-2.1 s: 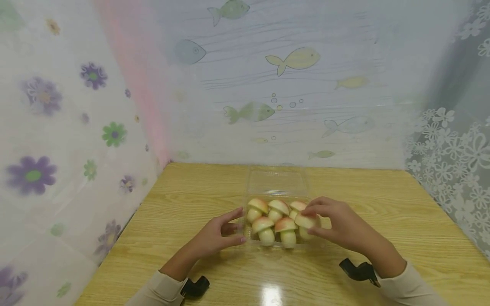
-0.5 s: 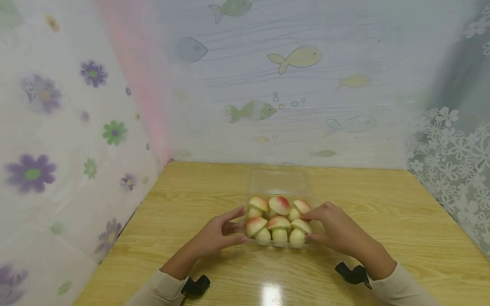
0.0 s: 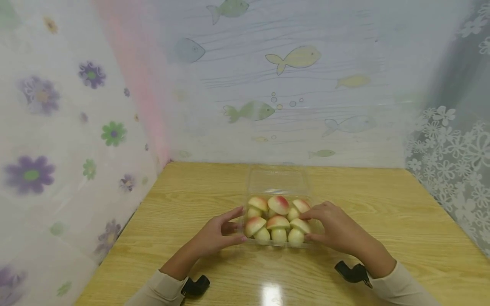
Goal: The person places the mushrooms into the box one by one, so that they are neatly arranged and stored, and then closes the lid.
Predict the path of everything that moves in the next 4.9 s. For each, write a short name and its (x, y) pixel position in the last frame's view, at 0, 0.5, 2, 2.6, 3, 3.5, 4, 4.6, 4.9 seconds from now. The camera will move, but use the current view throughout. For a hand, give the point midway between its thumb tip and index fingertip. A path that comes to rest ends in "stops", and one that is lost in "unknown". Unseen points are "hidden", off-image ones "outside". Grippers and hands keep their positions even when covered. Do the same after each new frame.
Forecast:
left hand: (242, 221) (242, 220) (244, 190) (247, 190) (246, 188) (245, 189) (245, 192) (239, 189) (242, 186)
right hand: (299, 230) (303, 227) (309, 190) (306, 189) (306, 188) (308, 190) (308, 192) (315, 192) (314, 189)

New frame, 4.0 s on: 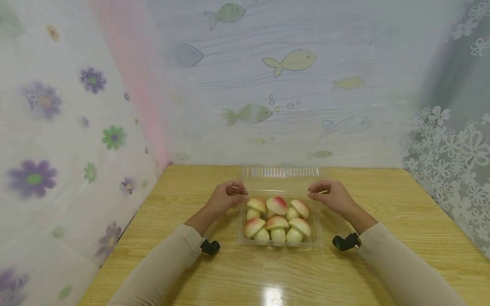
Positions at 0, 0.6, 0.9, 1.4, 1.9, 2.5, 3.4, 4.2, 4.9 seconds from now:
clear plastic clamshell box: (278, 212) (278, 216) (278, 215) (279, 217) (279, 226) (279, 227) (278, 217) (276, 215) (276, 214)
left hand: (244, 193) (238, 190) (241, 187) (243, 196) (239, 199) (238, 218) (239, 225) (238, 235) (238, 236)
right hand: (306, 193) (312, 192) (311, 190) (310, 195) (317, 199) (316, 213) (315, 228) (313, 234) (317, 241)

